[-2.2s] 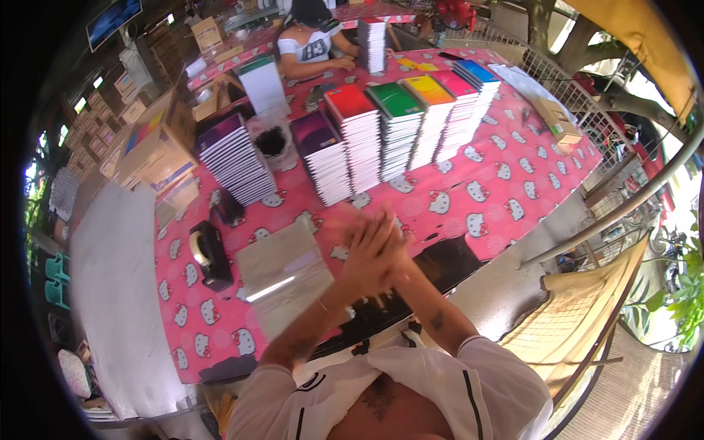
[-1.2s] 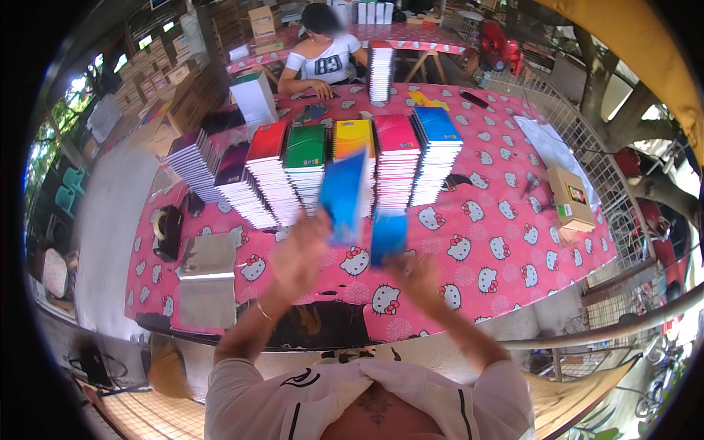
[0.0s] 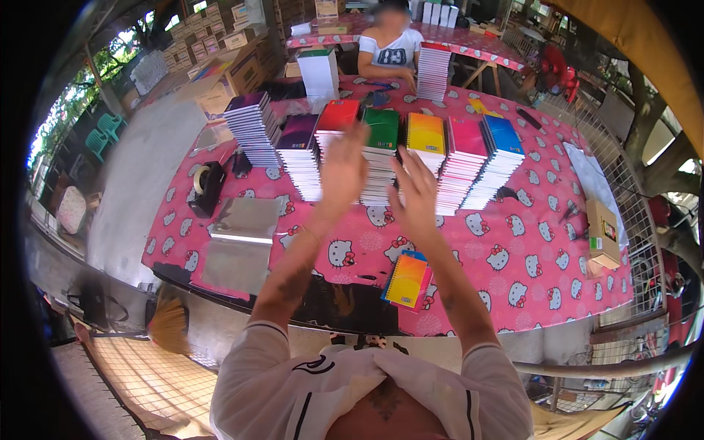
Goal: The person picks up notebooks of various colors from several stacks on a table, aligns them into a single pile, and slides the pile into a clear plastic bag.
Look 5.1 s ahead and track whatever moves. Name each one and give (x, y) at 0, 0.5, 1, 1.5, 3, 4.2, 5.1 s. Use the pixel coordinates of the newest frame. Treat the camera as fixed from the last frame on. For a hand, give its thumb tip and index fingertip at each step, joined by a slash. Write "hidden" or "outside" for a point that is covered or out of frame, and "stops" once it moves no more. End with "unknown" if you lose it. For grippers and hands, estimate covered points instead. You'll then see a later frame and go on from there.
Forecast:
green notebook: (381, 128) (411, 292) (420, 284) hidden hidden hidden hidden
red notebook: (338, 115) (392, 290) (386, 301) stops
pink notebook: (468, 137) (468, 137) (463, 154) (421, 285) stops
yellow notebook: (426, 133) (426, 133) (424, 138) (408, 276) stops
red notebook: hidden (335, 119) (335, 119) (335, 119) (426, 277) (332, 162) (336, 122)
purple notebook: (297, 131) (297, 131) (297, 131) (297, 131) (407, 273) (276, 246) (325, 253)
left hand: (358, 156)/(362, 129) (418, 259)/(400, 261) (402, 148)/(413, 134) (339, 173)/(338, 148) (397, 302)/(401, 283) (262, 263)/(263, 245) (305, 271)/(308, 254)
right hand: (392, 183)/(393, 161) (427, 276)/(418, 271) (464, 199)/(458, 182) (447, 279)/(446, 271) (423, 279)/(434, 271) (337, 153)/(348, 128) (513, 172)/(514, 161)

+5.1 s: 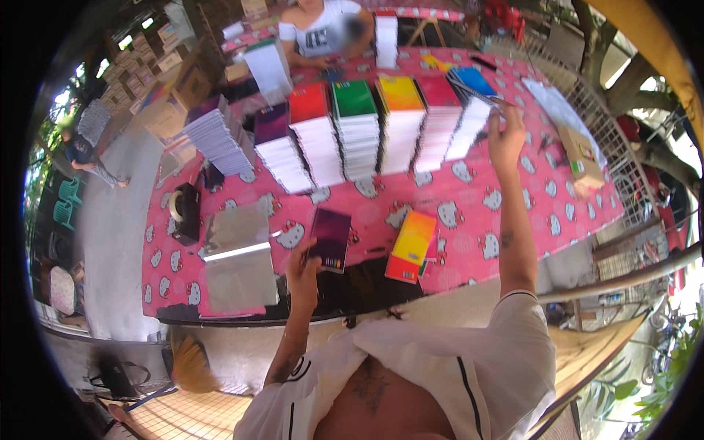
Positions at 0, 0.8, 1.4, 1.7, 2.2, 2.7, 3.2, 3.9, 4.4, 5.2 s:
purple notebook: (329, 239) (393, 241) hidden hidden hidden hidden hidden hidden hidden hidden
blue notebook: (477, 86) (412, 239) hidden hidden hidden hidden hidden hidden hidden hidden
bundle of assorted notebooks: hidden hidden (357, 266) (356, 263) (360, 266) (370, 270) (249, 279) (244, 250) stops
clear plastic wrapper: (240, 256) (240, 256) (240, 256) (240, 256) (240, 256) (240, 256) (240, 256) (240, 256) (241, 267) (232, 278)
left hand: (316, 263)/(313, 245) (381, 247)/(383, 235) (357, 285)/(343, 245) (362, 283)/(342, 239) (365, 283)/(352, 247) (377, 294)/(371, 247) (240, 270)/(235, 261) (238, 239)/(227, 248) (225, 243)/(224, 251) (217, 270)/(219, 267)
right hand: (496, 113)/(495, 103) (405, 236)/(404, 233) (356, 288)/(381, 238) (347, 284)/(373, 238) (349, 284)/(370, 247) (355, 280)/(369, 250) (289, 266)/(285, 234) (267, 245)/(273, 228) (259, 243)/(264, 239) (260, 270)/(256, 258)

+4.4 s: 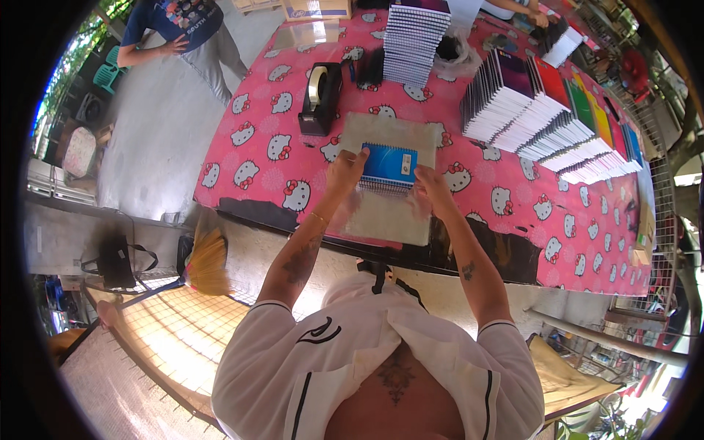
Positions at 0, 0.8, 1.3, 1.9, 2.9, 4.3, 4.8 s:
clear plastic wrapper: (385, 187) (380, 198) (386, 179) (386, 168) (390, 169) (380, 165) (378, 167)
left hand: (368, 152)/(352, 158) (348, 179)/(349, 175) (359, 158)/(353, 161) (380, 130)/(379, 127) (384, 157)/(387, 154) (311, 109)/(312, 112) (297, 129)/(294, 127)
right hand: (416, 170)/(414, 167) (413, 201)/(414, 186) (428, 170)/(425, 174) (368, 200)/(374, 176) (370, 200)/(373, 176) (397, 191)/(397, 173) (394, 190)/(395, 174)

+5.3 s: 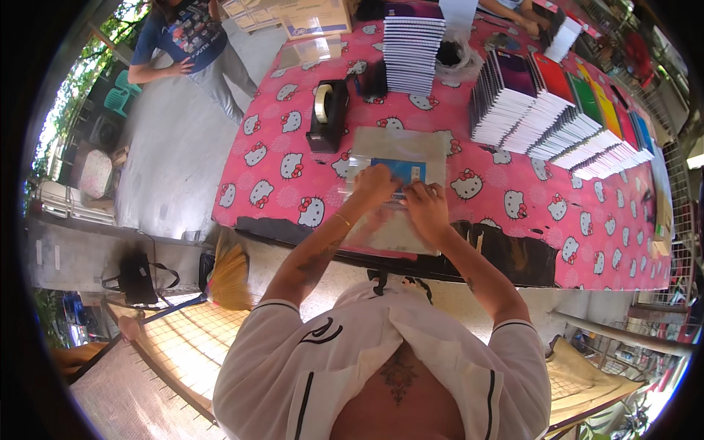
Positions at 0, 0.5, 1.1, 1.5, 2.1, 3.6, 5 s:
left hand: (400, 180)/(385, 185) (413, 200)/(416, 187) (318, 133)/(317, 131) (307, 147)/(309, 143) (381, 160)/(388, 155) (392, 177)/(402, 154) (314, 143)/(315, 143)
right hand: (405, 205)/(406, 188) (412, 153)/(414, 146) (422, 181)/(423, 164) (386, 181)/(389, 160) (417, 181)/(432, 150) (419, 185)/(415, 160) (418, 169)/(429, 154)

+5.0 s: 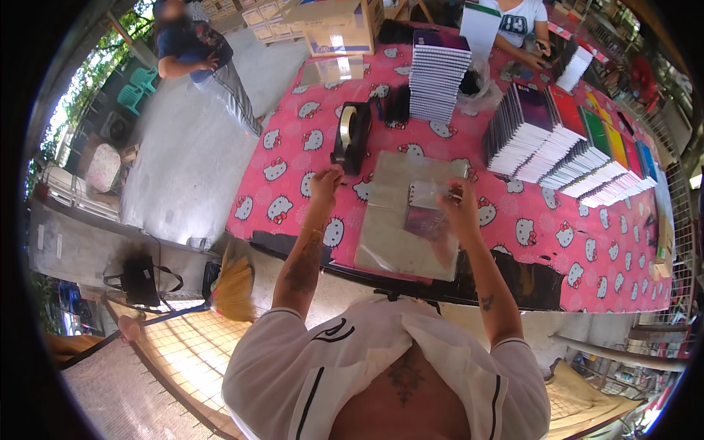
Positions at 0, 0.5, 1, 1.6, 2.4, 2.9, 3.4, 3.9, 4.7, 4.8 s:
bundle of assorted notebooks: (428, 208) (433, 210) (439, 207) (432, 215) (432, 220) (435, 222) (426, 229) (421, 224) (427, 232) (428, 233)
clear plastic wrapper: (428, 203) (433, 205) (439, 205) (432, 211) (431, 216) (434, 218) (423, 225) (417, 217) (427, 225) (428, 227)
left hand: (338, 163)/(339, 163) (438, 182)/(432, 176) (446, 224)/(443, 174) (458, 220)/(455, 186) (428, 217)/(421, 189) (347, 150)/(342, 148) (325, 162)/(322, 162) (385, 197)/(390, 191) (435, 206)/(441, 204) (438, 207)/(445, 205)
right hand: (439, 196)/(450, 183) (442, 198)/(454, 184) (461, 198)/(465, 192) (423, 285)/(418, 280) (436, 222)/(441, 198) (433, 235)/(450, 196) (418, 240)/(427, 204) (420, 226)/(424, 209) (434, 250)/(432, 226) (428, 248)/(427, 224)

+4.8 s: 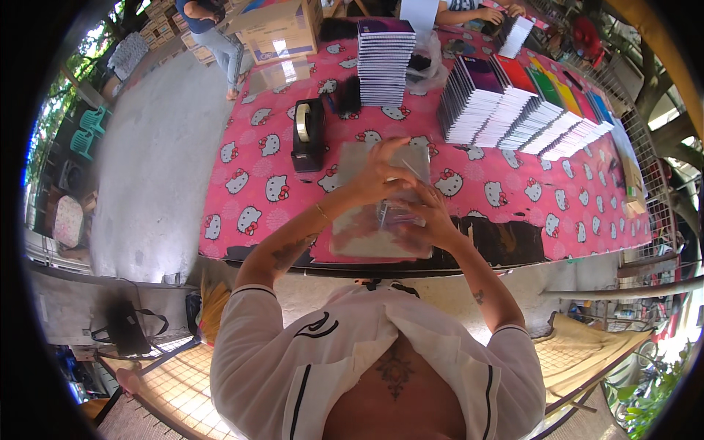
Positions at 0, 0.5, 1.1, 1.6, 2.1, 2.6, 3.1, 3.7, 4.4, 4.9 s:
bundle of assorted notebooks: (401, 211) (395, 209) (395, 209) (396, 218) (393, 213) (397, 202) (392, 205) (396, 205) (397, 204) (247, 174)
clear plastic wrapper: (400, 205) (395, 204) (395, 202) (397, 215) (393, 210) (397, 199) (392, 202) (396, 202) (397, 203) (247, 174)
left hand: (407, 183)/(413, 180) (403, 185)/(408, 182) (388, 189)/(392, 178) (392, 213)/(403, 200) (390, 208)/(396, 195) (394, 187)/(396, 177) (293, 150)/(289, 151) (351, 162)/(349, 159) (374, 205)/(373, 180) (248, 173)/(234, 185)
right hand: (404, 226)/(399, 202) (405, 200)/(403, 183) (399, 188)/(393, 163) (408, 211)/(408, 186) (403, 206)/(403, 199) (405, 192)/(413, 168) (402, 192)/(407, 176) (407, 196)/(414, 181) (413, 204)/(430, 175) (412, 205)/(417, 186)

